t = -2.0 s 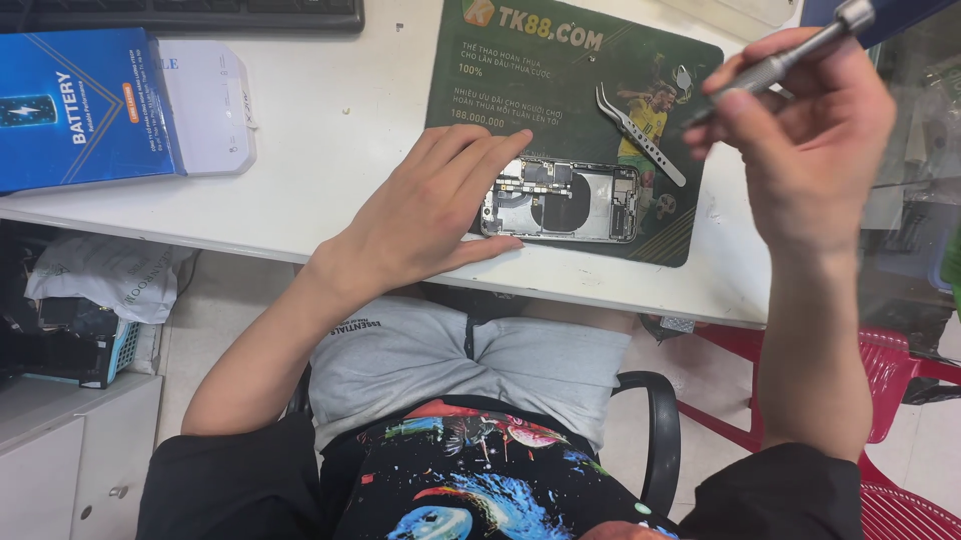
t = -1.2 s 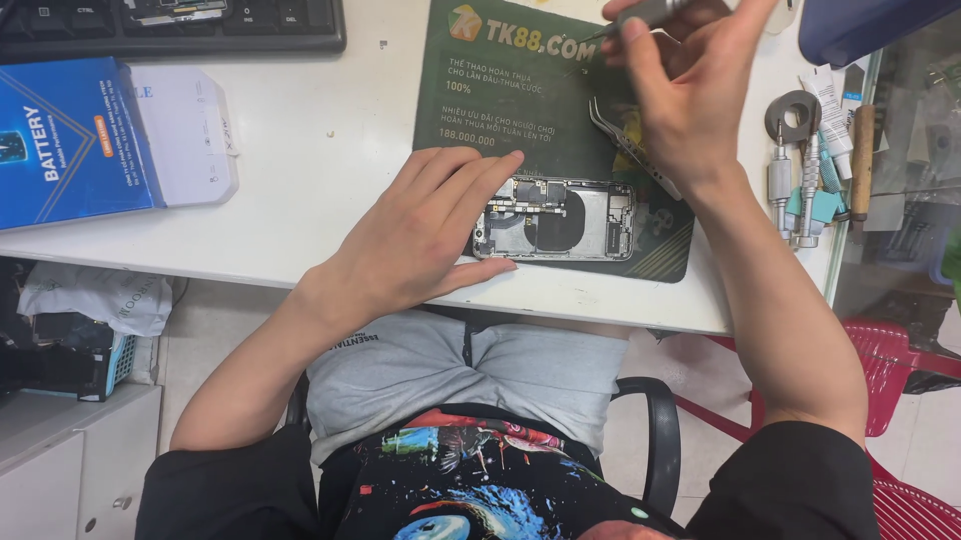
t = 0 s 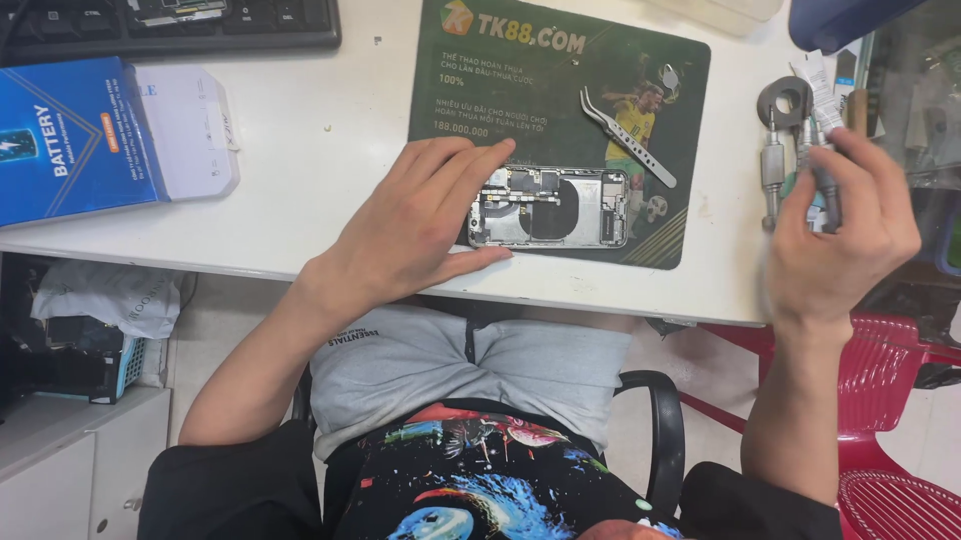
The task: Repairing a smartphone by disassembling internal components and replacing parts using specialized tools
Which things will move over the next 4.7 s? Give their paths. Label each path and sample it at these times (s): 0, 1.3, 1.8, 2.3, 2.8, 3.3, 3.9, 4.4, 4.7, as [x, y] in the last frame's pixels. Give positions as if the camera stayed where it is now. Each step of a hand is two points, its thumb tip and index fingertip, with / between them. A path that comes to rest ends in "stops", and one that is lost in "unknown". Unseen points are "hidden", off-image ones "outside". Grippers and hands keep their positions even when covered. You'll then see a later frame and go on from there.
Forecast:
dark gray precision screwdriver: [826, 180] [741, 173] stops
silver precision screwdriver: [772, 164] [744, 17] [596, 36] [601, 60] [605, 66] [617, 42] [634, 8] [617, 10] [628, 34]
right hand: [821, 168]/[814, 152] outside [579, 31]/[558, 16] [572, 44]/[558, 37] [577, 49]/[564, 43] unknown

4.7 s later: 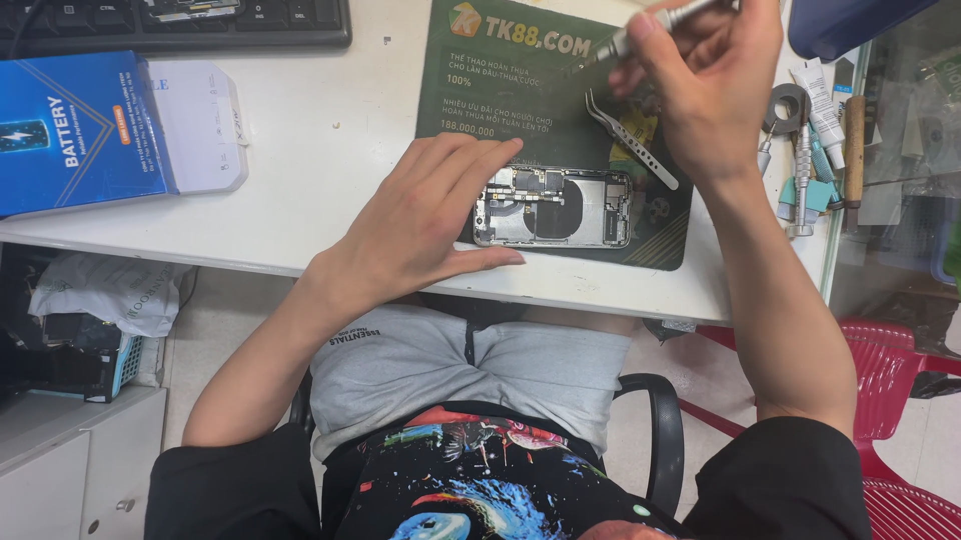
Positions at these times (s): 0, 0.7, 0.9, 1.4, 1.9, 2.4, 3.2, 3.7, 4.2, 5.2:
silver precision screwdriver: [637, 36] [577, 122] [576, 122] [578, 124] [610, 103] [617, 106] [587, 127] [575, 150] [572, 139] [575, 147]
left hand: [524, 252]/[512, 146] [524, 173]/[511, 169] [521, 171]/[506, 171] [521, 170]/[506, 173] [536, 257]/[528, 176] [548, 243]/[530, 153] [525, 254]/[519, 145] stops
right hand: [629, 17]/[684, 1] [567, 110]/[605, 45] [567, 111]/[603, 47] [566, 112]/[604, 46] [597, 90]/[645, 26] [603, 97]/[668, 20] [573, 135]/[591, 58] [558, 155]/[547, 124] [547, 151]/[553, 126] [539, 154]/[541, 130]

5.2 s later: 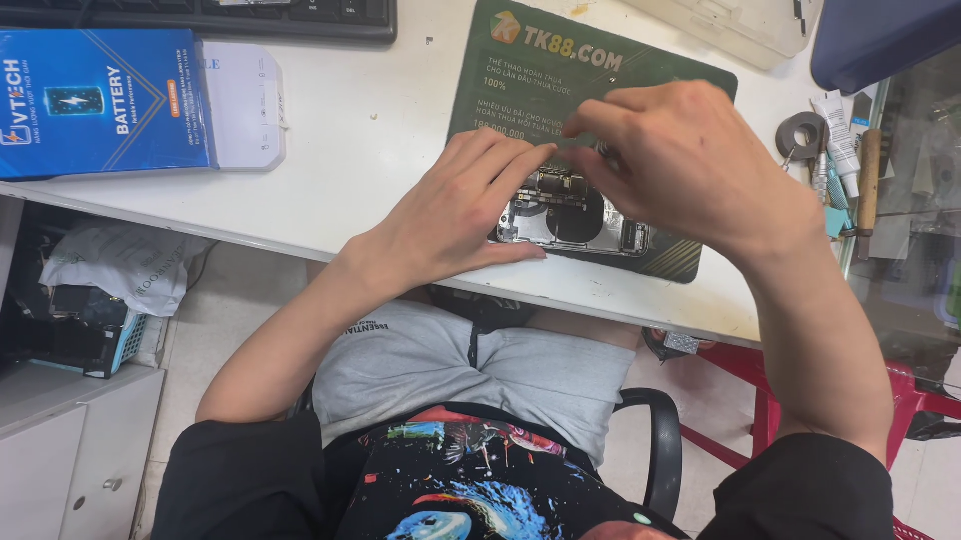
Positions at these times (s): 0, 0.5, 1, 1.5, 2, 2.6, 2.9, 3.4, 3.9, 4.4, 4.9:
silver precision screwdriver: [605, 153] [606, 154] [606, 153] [625, 145] [661, 35] [644, 91] [616, 118] [610, 123] [609, 125] [605, 126] [600, 133]
left hand: [543, 256]/[546, 151] [546, 256]/[548, 153] [555, 255]/[541, 174] [462, 539]/outside [505, 130]/[478, 160] [548, 151]/[538, 123] [554, 161]/[541, 150] [540, 150]/[533, 165] [540, 153]/[533, 164] [541, 154]/[531, 164] [558, 182]/[541, 138]
right hand: [570, 157]/[572, 135] [564, 154]/[584, 141] [557, 170]/[571, 129] [600, 151]/[596, 65] [663, 14]/[676, 17] [667, 47]/[693, 25] [634, 76]/[654, 54] [624, 83]/[649, 59] [623, 85]/[646, 63] [617, 90]/[644, 66] [611, 104]/[645, 69]

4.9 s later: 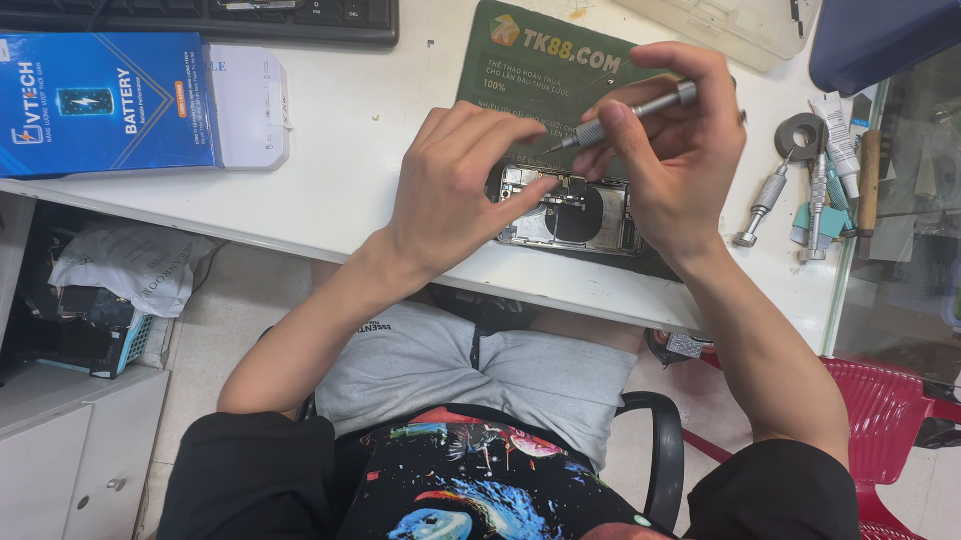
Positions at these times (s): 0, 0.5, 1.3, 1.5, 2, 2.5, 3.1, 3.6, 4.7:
silver precision screwdriver: [596, 131] [621, 140] [591, 142] [573, 151] [575, 144] [580, 140] [565, 149] hidden [759, 69]
left hand: [556, 181]/[539, 136] [543, 258]/[545, 142] [544, 257]/[541, 149] [546, 256]/[539, 148] [543, 257]/[530, 148] [545, 259]/[530, 135] [544, 254]/[524, 151] [544, 256]/[525, 149] [545, 255]/[545, 164]
right hand: [607, 101]/[640, 67] [596, 134]/[624, 87] [565, 142]/[577, 96] [562, 153]/[547, 124] [554, 155]/[542, 117] [539, 150]/[531, 120] [544, 154]/[544, 125] [534, 150]/[544, 125] [702, 83]/outside

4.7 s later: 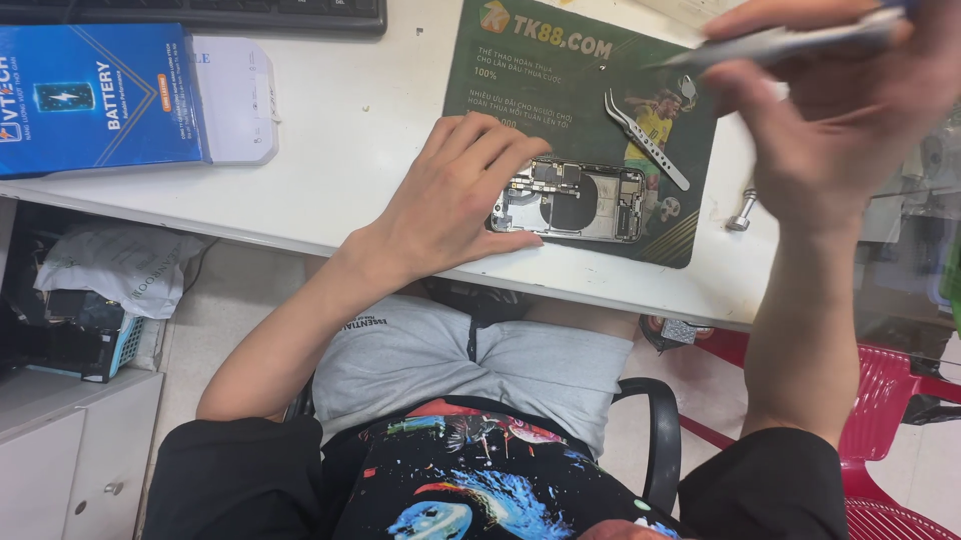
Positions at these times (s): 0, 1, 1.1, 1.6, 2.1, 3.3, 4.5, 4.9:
silver precision screwdriver: [751, 48] [785, 91] [753, 59] [637, 63] [644, 148] [618, 179] [608, 200] [606, 202]
right hand: [694, 64]/outside [798, 28]/outside [726, 51]/[723, 35] [604, 64]/[600, 66] [600, 142]/[615, 138] [607, 169]/[586, 162] [625, 182]/[588, 170] [623, 185]/[589, 168]

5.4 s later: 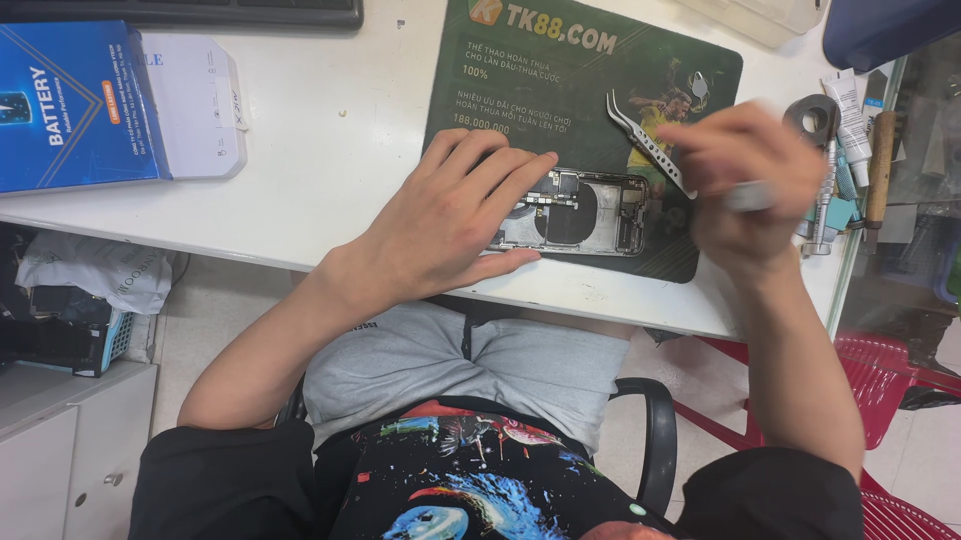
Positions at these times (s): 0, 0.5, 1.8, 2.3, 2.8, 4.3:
dark gray precision screwdriver: hidden hidden [918, 148] [653, 25] [639, 26] outside
silver precision screwdriver: [746, 195] [757, 140] [762, 173] stops
left hand: [539, 256]/[549, 159] [536, 248]/[545, 157] [538, 240]/[544, 152] [540, 239]/[543, 148] [536, 205]/[531, 161] [553, 55]/[548, 38]
right hand: [708, 156]/[672, 131] [748, 130]/[748, 98] [867, 120]/[914, 108] [630, 15]/outside [615, 12]/outside [950, 76]/outside

